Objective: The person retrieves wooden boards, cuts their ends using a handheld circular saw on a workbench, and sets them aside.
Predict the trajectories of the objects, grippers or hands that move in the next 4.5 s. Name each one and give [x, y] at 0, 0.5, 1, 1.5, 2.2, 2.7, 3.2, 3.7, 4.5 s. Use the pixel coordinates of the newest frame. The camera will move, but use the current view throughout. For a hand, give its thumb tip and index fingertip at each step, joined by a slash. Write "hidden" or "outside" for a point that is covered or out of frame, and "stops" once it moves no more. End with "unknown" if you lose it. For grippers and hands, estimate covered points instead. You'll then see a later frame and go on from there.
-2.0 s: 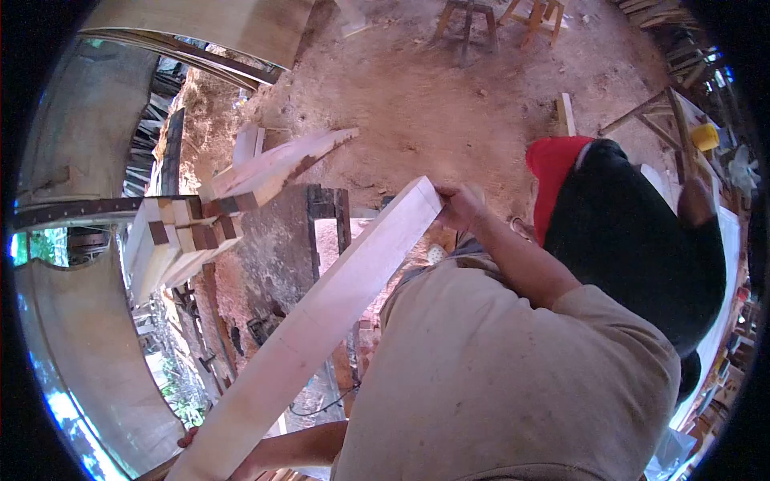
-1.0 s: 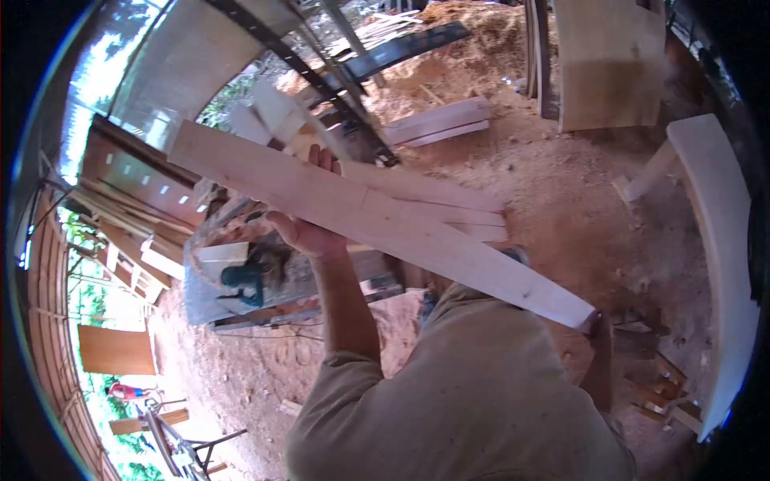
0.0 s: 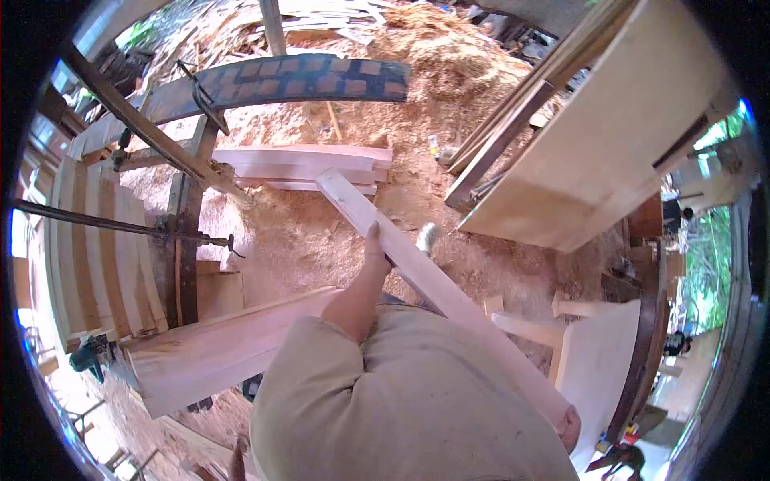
pale wooden board: [421, 274] [372, 180] [299, 168] [312, 185] [312, 185] [312, 185] [312, 185] [312, 185] hidden
pale wooden board: [231, 320] [231, 320] [231, 320] [231, 320] [231, 320] [231, 320] [214, 316] [291, 381] [97, 432]
left hand: [375, 219]/[390, 222] [340, 163]/[348, 158] [368, 174]/[371, 184] [391, 354]/[395, 363] [366, 385]/[368, 388] [280, 444]/[286, 443] outside outside [139, 452]/[143, 448]
right hand: [569, 404]/[564, 400] [521, 209]/[522, 188] [372, 166]/[373, 153] [380, 175]/[382, 177] [376, 293]/[377, 287] [245, 361]/[229, 337] [220, 343]/[214, 318] [259, 379]/[269, 366] [98, 445]/[86, 428]

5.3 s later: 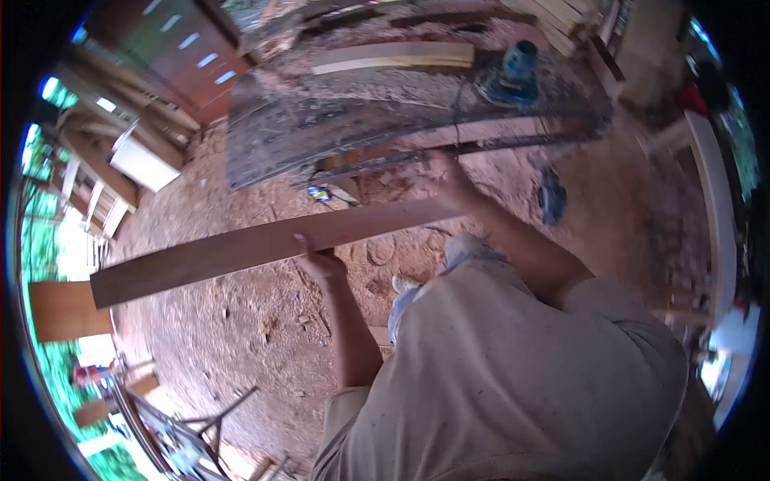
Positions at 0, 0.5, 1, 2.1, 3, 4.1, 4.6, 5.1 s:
pale wooden board: [289, 238] [416, 182] [375, 172] [335, 143] [343, 142] [355, 127] [358, 130] [362, 132]
teal handheld circular saw: [511, 76] [511, 76] [511, 76] [513, 70] [497, 244] [390, 141] stops
left hand: [298, 232]/[305, 223] [312, 168]/[327, 160] [310, 125]/[316, 132] [319, 113]/[312, 111] [314, 105]/[295, 114] [384, 116]/[394, 113] stops
right hand: [429, 181]/[444, 152] [573, 174]/[565, 183] [507, 224]/[506, 231] [528, 89]/[525, 88] [508, 265]/[509, 267] [377, 169]/[392, 167] [367, 173]/[379, 173] [374, 168]/[387, 167]

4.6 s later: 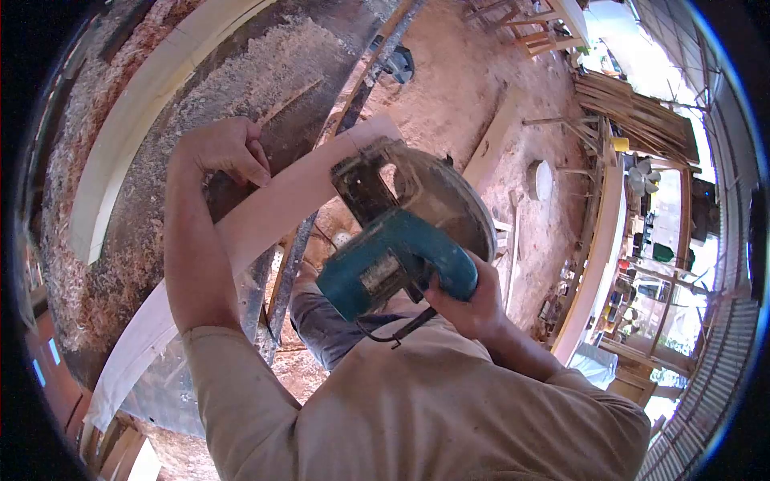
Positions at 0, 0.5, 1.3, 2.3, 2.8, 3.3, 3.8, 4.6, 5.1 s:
teal handheld circular saw: [407, 238] [402, 229] [399, 224] [394, 216] [389, 214] [391, 216] [389, 211] [385, 207] [381, 202]
right hand: [429, 289]/[435, 271] [425, 275]/[428, 253] [421, 270]/[425, 252] [410, 267]/[420, 254] [406, 269]/[415, 254] [415, 272]/[420, 259] [411, 272]/[419, 259] [407, 268]/[416, 251] [404, 266]/[413, 250]

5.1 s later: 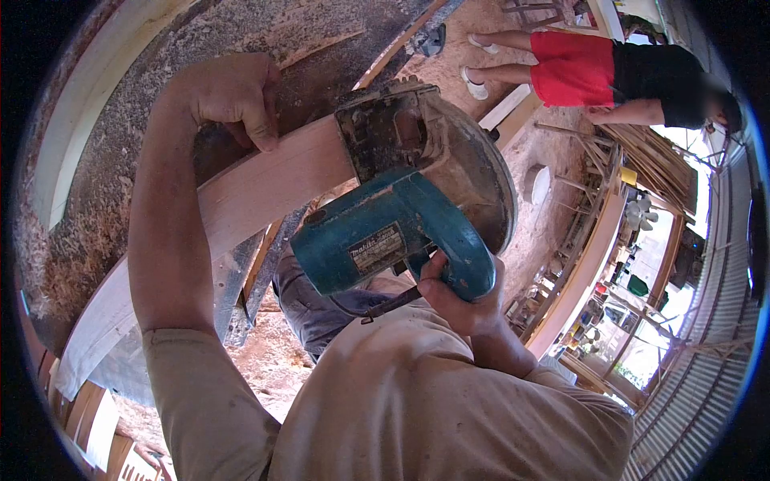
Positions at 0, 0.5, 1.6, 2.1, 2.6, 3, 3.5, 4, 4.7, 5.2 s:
pale wooden board: [229, 204] [228, 205] [226, 205] [226, 205] [222, 210] [239, 196] [174, 183] [149, 269] [197, 101] [202, 203]
teal handheld circular saw: [407, 198] [405, 195] [401, 181] [397, 170] [387, 131] [455, 243] [511, 291] [530, 286] [533, 284] [526, 290]
left hand: [262, 148]/[268, 119] [263, 143]/[268, 114] [267, 144]/[269, 115] [261, 141]/[267, 112] [262, 138]/[268, 112] [248, 98]/[242, 83] [68, 283]/[75, 276] unknown
right hand: [421, 281]/[435, 264] [420, 279]/[431, 262] [417, 266]/[430, 244] [415, 255]/[428, 232] [400, 220]/[412, 185] [471, 299]/[478, 281] [510, 307]/[514, 290] [530, 296]/[532, 280] [536, 294]/[536, 278] [527, 301]/[528, 285]

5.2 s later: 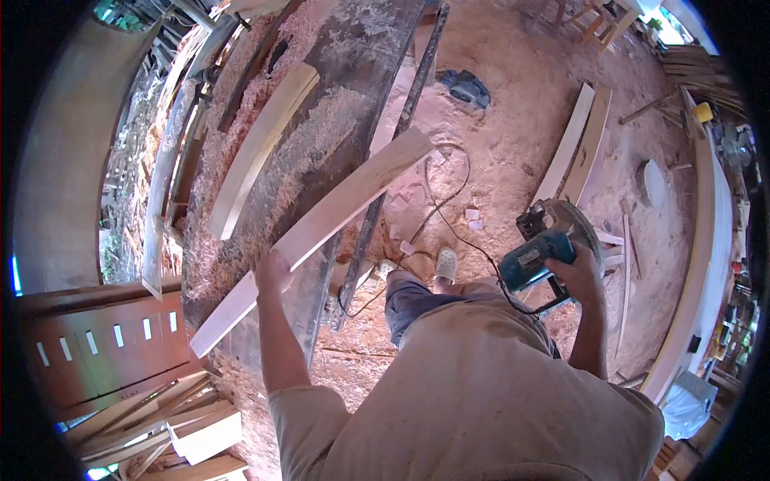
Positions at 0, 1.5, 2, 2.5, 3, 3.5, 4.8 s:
pale wooden board: [310, 232] [323, 224] stops
teal handheld circular saw: [549, 251] [403, 207] [400, 207] [400, 205] stops
left hand: [291, 263]/[282, 254] [329, 188]/[326, 179] stops
right hand: [551, 260]/[554, 247] [412, 241]/[420, 230] stops

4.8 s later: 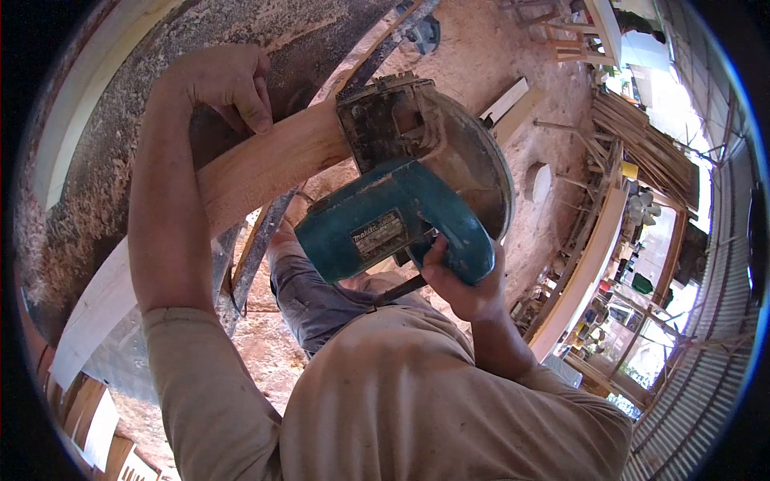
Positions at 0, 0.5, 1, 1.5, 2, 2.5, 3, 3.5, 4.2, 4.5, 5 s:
teal handheld circular saw: [405, 190] [406, 186] [400, 181] [399, 178] [397, 174] [398, 174] [393, 166] [393, 162] [391, 152] [390, 149] [397, 167]
right hand: [428, 265]/[437, 251] [429, 265]/[436, 250] [424, 263]/[433, 246] [424, 259]/[432, 242] [420, 256]/[428, 240] [421, 255]/[431, 239] [419, 250]/[429, 234] [421, 248]/[428, 232] [418, 239]/[428, 222] [418, 233]/[428, 220] [421, 240]/[432, 229]

